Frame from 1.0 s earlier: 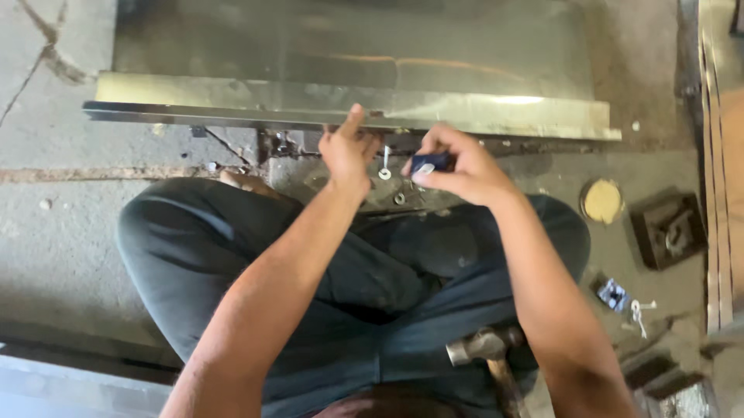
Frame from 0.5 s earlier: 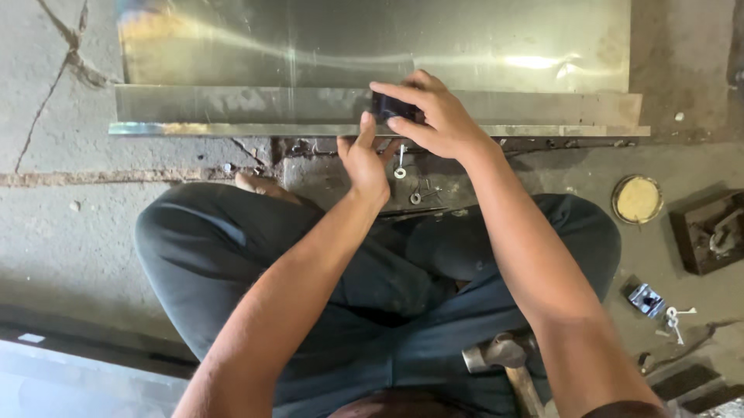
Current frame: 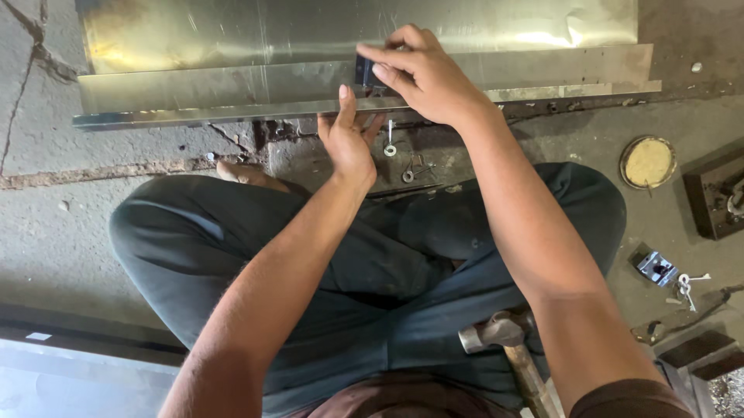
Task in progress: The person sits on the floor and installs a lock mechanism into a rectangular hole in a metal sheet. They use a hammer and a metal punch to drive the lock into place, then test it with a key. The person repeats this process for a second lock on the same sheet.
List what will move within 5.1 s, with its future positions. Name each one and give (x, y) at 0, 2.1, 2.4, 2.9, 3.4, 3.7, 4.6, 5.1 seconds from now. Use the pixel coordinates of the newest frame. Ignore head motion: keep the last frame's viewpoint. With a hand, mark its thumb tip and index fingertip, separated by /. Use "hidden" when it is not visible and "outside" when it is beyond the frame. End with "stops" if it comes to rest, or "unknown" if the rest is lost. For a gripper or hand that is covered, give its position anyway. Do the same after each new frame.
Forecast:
folded metal sheet with rectangular hole: (363, 49) hidden hidden hidden outside (390, 18) (364, 44) (363, 64)
black lock mechanism: (371, 70) hidden hidden hidden hidden (409, 40) (378, 66) (374, 77)

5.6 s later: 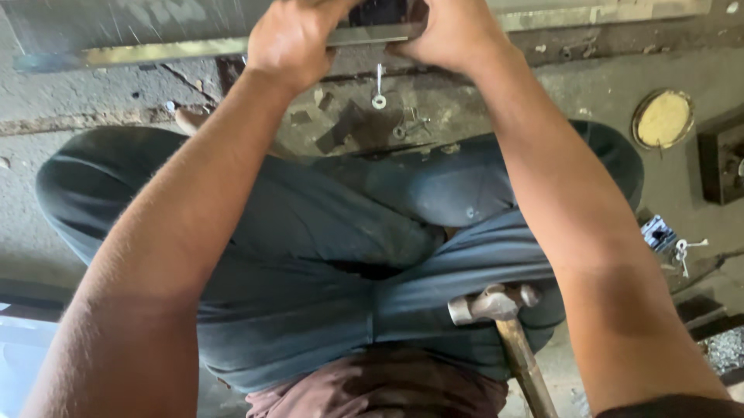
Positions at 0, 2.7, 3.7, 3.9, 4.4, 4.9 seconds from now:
folded metal sheet with rectangular hole: (232, 17) hidden outside outside outside outside
black lock mechanism: (380, 12) (442, 145) stops
small rectangular steel block: hidden (375, 20) (356, 8) (365, 10) (366, 29) hidden
right hand: (392, 51)/(399, 10) (387, 24)/outside (353, 45)/(409, 35) (354, 62)/(421, 22) (414, 5)/outside (502, 57)/(504, 49)

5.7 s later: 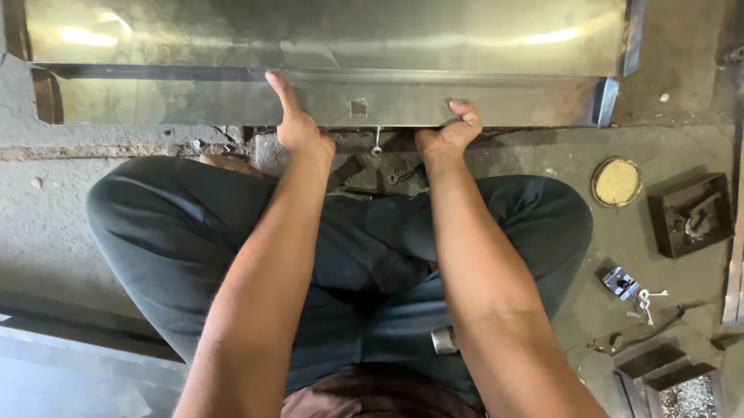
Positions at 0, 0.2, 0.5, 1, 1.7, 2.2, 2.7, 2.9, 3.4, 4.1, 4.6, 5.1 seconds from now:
folded metal sheet with rectangular hole: (337, 49) (336, 55) (331, 68) (330, 63) (338, 67) (348, 62) (348, 60) (343, 61) (337, 63) (335, 66) (334, 65) (314, 68)
dark flat metal punch: (344, 173) (344, 173) (344, 173) (344, 173) hidden hidden (302, 131) (294, 125) (285, 120) (283, 121) (304, 83) (349, 50)
left hand: (272, 72)/(300, 84) (274, 70)/(296, 85) (279, 76)/(294, 109) (278, 61)/(284, 102) (309, 92)/(301, 121) (353, 181)/(350, 156) (328, 110)/(320, 118) (313, 91)/(306, 108) (309, 92)/(301, 107) (306, 95)/(301, 114) (324, 95)/(321, 86) (360, 64)/(349, 60)
right hand: (456, 105)/(456, 96) (455, 98)/(456, 92) (449, 87)/(450, 83) (446, 76)/(447, 78) (384, 94)/(382, 100) (391, 89)/(390, 98) (393, 87)/(392, 95) (390, 89)/(390, 95) (387, 86)/(387, 93) (385, 84)/(385, 89) (387, 86)/(388, 95) (386, 86)/(387, 96)

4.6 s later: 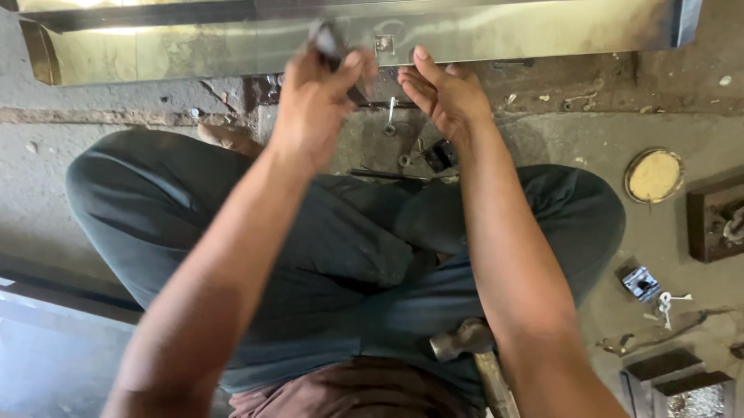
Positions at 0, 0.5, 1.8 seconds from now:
folded metal sheet with rectangular hole: (363, 26) (339, 28) (323, 37)
dark flat metal punch: (330, 49) (386, 9) (391, 22)
left hand: (351, 63)/(348, 52) (395, 27)/(382, 21) (396, 38)/(387, 32)

